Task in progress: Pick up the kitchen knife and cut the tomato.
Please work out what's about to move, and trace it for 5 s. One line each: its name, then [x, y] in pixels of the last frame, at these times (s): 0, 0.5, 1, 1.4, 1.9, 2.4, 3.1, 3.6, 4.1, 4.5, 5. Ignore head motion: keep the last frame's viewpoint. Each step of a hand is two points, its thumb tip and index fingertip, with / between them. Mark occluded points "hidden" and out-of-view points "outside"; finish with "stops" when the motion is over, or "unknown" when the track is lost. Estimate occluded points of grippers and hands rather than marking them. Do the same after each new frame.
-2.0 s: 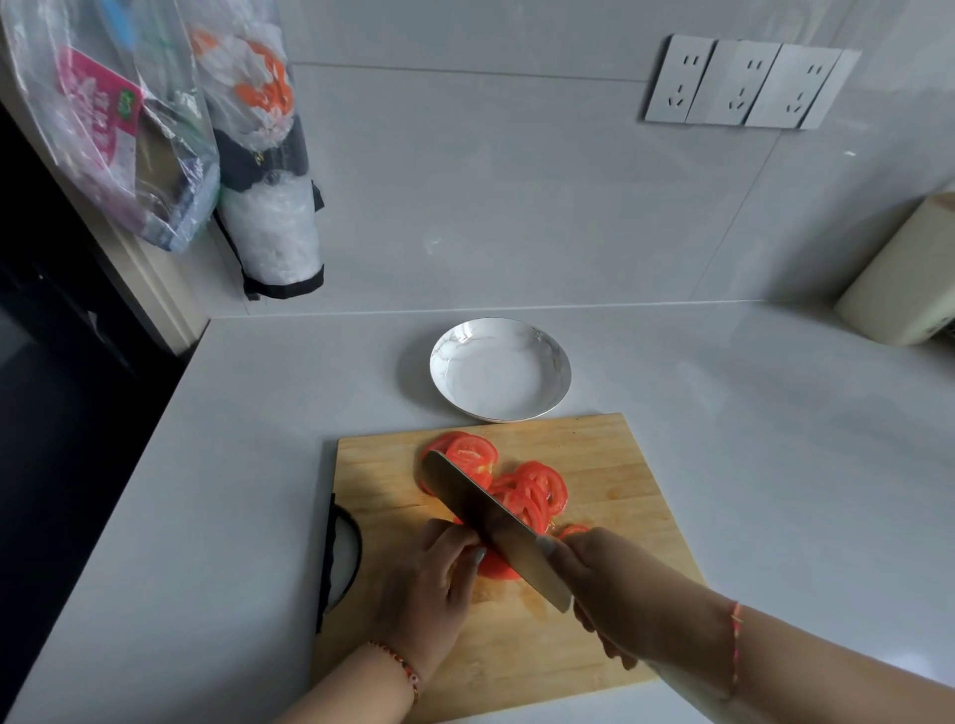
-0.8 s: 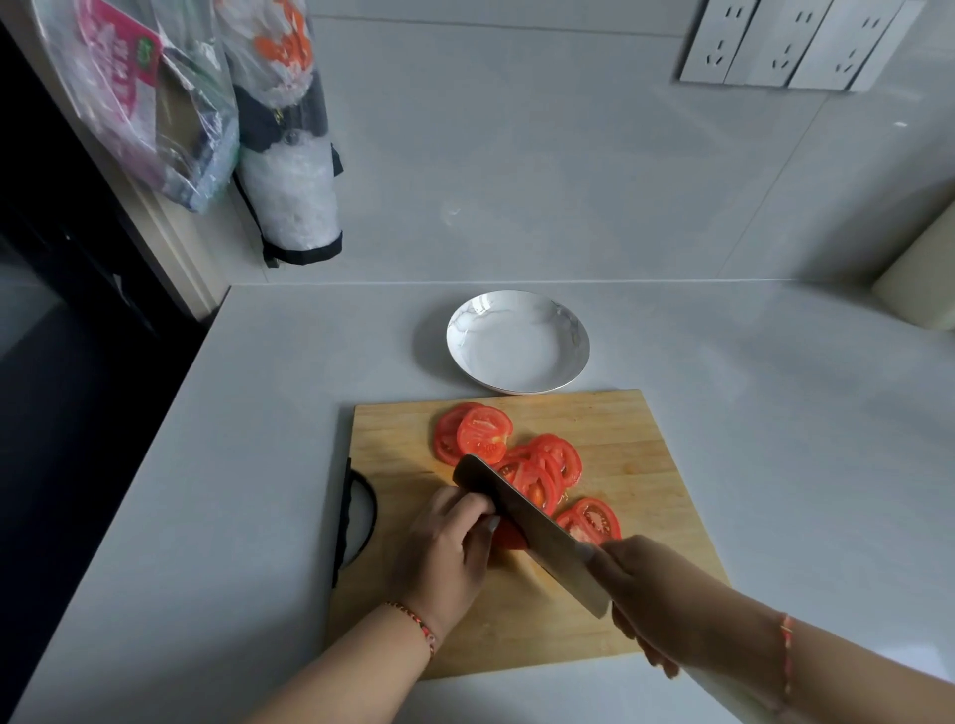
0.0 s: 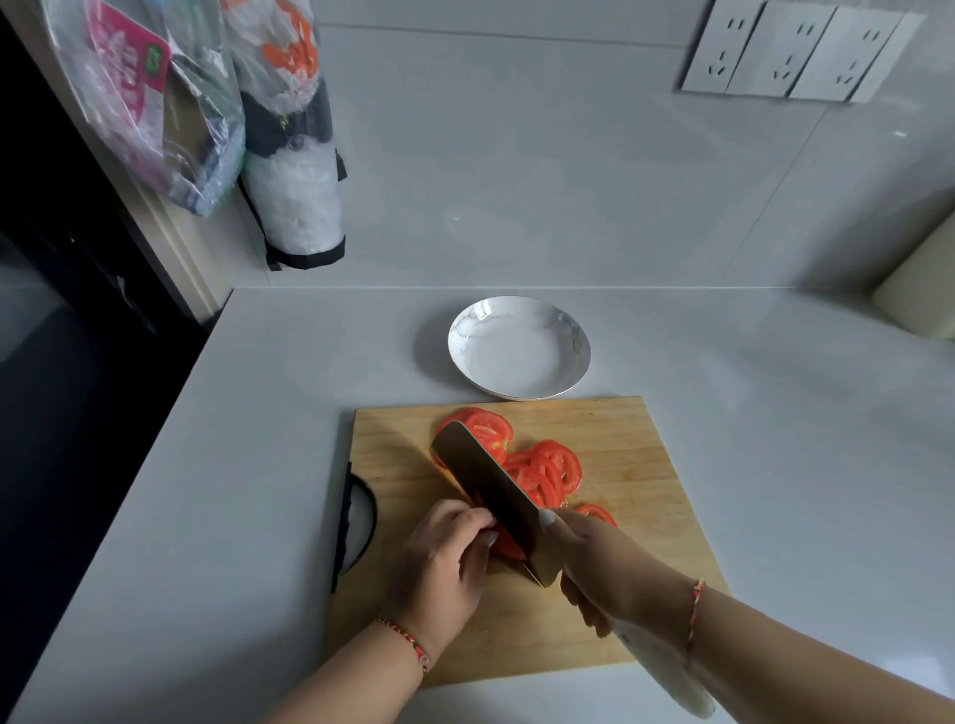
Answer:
kitchen knife with white handle: [513, 517] [497, 504] [498, 505] [544, 537] [538, 543] [546, 550] [517, 519] [534, 536] [566, 536] [538, 508] [521, 504]
tomato end piece: [506, 542] [507, 540] [505, 536] [504, 537] [506, 542] [507, 543] [507, 545] [506, 545] [528, 539] stops
left hand: [486, 531]/[495, 517] [498, 542]/[508, 527] [495, 544]/[500, 533] [495, 539]/[502, 535] [494, 543]/[503, 533] [497, 544]/[506, 533] [498, 540]/[505, 538] [496, 537]/[502, 540] [516, 525]/[525, 530] [513, 526]/[520, 533] [512, 525]/[524, 527]
right hand: [538, 507]/[530, 545] [514, 497]/[523, 548] [517, 495]/[526, 552] [570, 528]/[579, 595] [558, 535]/[577, 599] [566, 538]/[580, 605] [538, 509]/[555, 573] [554, 528]/[574, 589] [588, 531]/[595, 593] [559, 494]/[571, 563] [540, 502]/[554, 562]

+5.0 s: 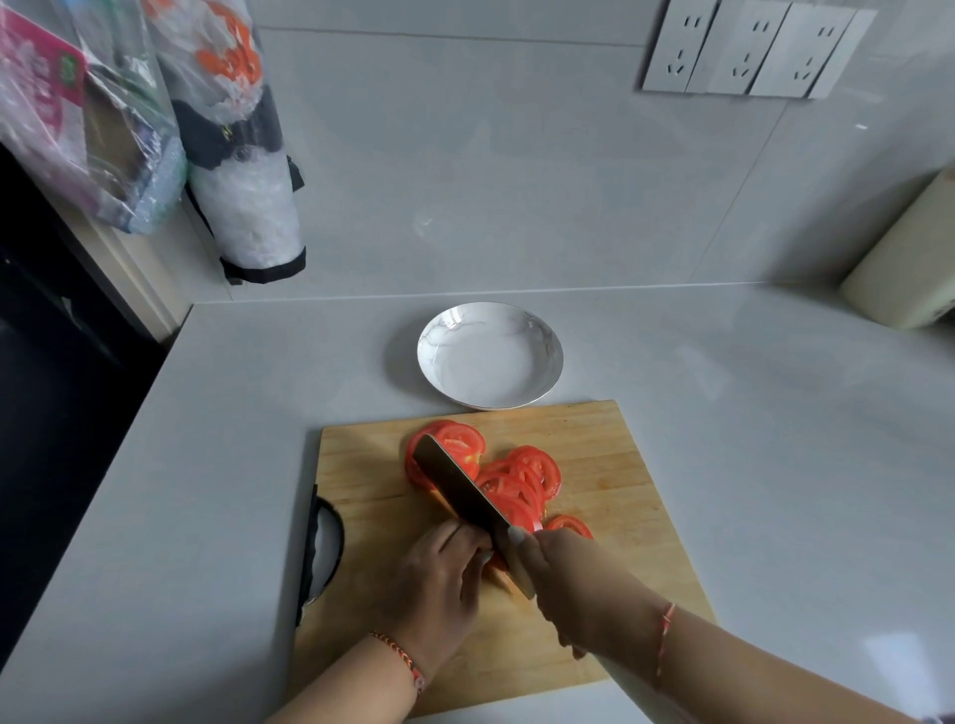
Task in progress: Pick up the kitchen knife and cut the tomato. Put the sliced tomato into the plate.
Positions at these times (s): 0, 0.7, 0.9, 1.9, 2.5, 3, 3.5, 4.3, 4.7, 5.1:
kitchen knife with white handle: [489, 524] [494, 533] [495, 533] [521, 504] [643, 482] [618, 483] [596, 456] stops
tomato end piece: [497, 557] hidden hidden [486, 543] [486, 543] [486, 543] [484, 539] [486, 440] [492, 349] [493, 355]
left hand: [483, 544]/[497, 544] [500, 586]/[507, 585] [486, 565]/[496, 567] [465, 543]/[470, 541] [432, 531]/[443, 519] [425, 537]/[440, 528] [492, 555]/[463, 484] [491, 473]/[464, 440] [490, 372]/[467, 355] [469, 373]/[459, 352]
right hand: [509, 521]/[526, 582] [513, 529]/[530, 595] [516, 525]/[530, 594] [544, 507]/[568, 581] [641, 524]/[650, 534] [628, 525]/[628, 535] [499, 532]/[532, 505] [498, 470]/[516, 467] [501, 368]/[514, 363] [521, 368]/[524, 360]

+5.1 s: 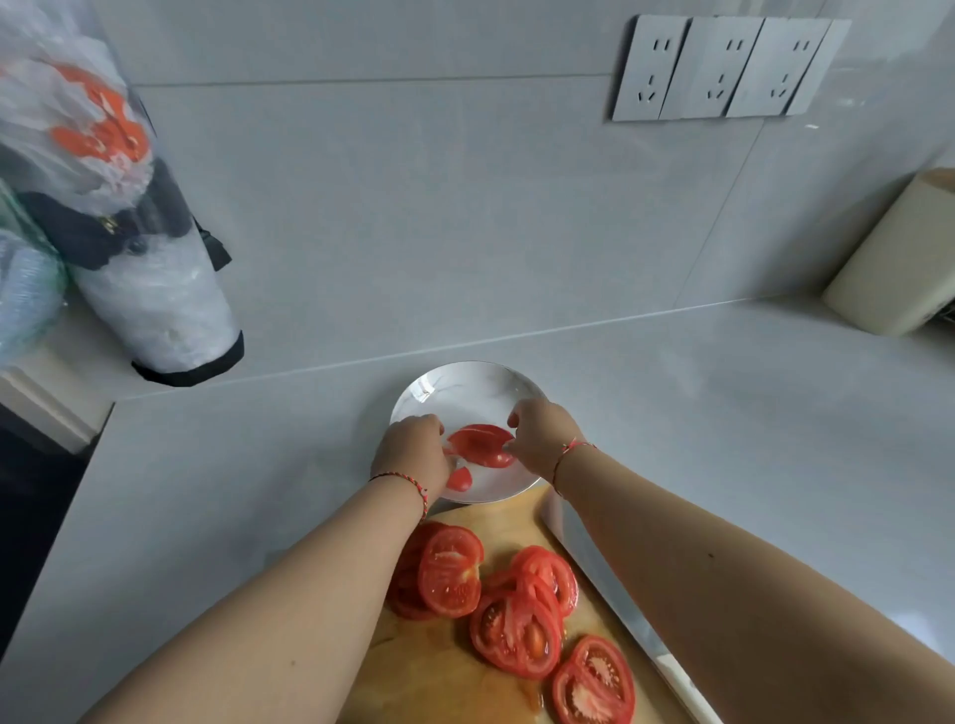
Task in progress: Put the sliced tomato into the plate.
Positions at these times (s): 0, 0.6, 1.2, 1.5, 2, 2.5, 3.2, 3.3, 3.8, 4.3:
tomato end piece: [480, 446] [485, 469] [485, 469] [485, 469] hidden hidden hidden hidden hidden hidden
small stack of tomato slices: [439, 569] [438, 574] [438, 589] [467, 456] [466, 443] [491, 448] [488, 436] [487, 438] [470, 488] [470, 488]
left hand: [453, 454]/[438, 427] [420, 553]/[385, 561] [427, 570]/[416, 561] [447, 438]/[447, 432] [423, 417]/[434, 411] [468, 454]/[489, 431] [459, 461]/[474, 440] [459, 463]/[473, 441] [534, 651]/[489, 567] [523, 658]/[496, 584]
right hand: [512, 442]/[514, 429] [439, 576]/[466, 530] [440, 570]/[453, 531] [468, 445]/[484, 422] [492, 431]/[505, 412] [522, 425]/[532, 433] [536, 411]/[531, 407] [531, 418]/[530, 403] [541, 627]/[547, 566] [576, 673]/[569, 589]

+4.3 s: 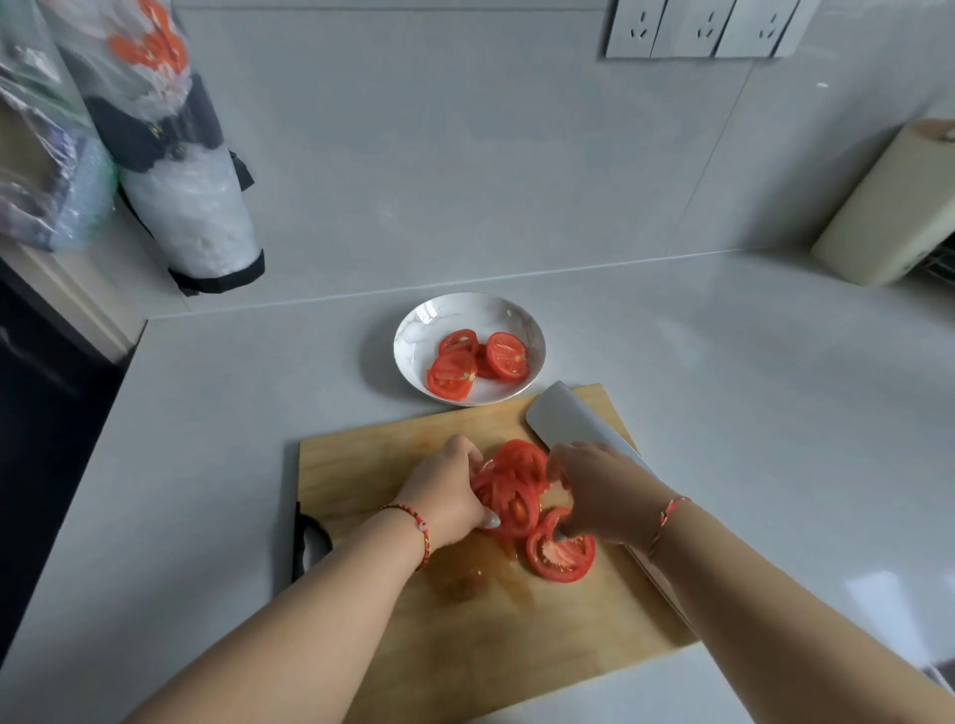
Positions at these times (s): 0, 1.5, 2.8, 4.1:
large pile of tomato slices: [509, 490] [447, 344] stops
seedy round tomato slices: [560, 546] [489, 372] stops
few small tomato slices: hidden [526, 471] [523, 488] [512, 526]
left hand: [503, 520]/[483, 465] [420, 338]/[408, 337] [420, 438]/[426, 437] [498, 541]/[489, 524]
right hand: [546, 530]/[545, 470] [506, 360]/[510, 356] [520, 500]/[508, 446] [528, 523]/[526, 518]

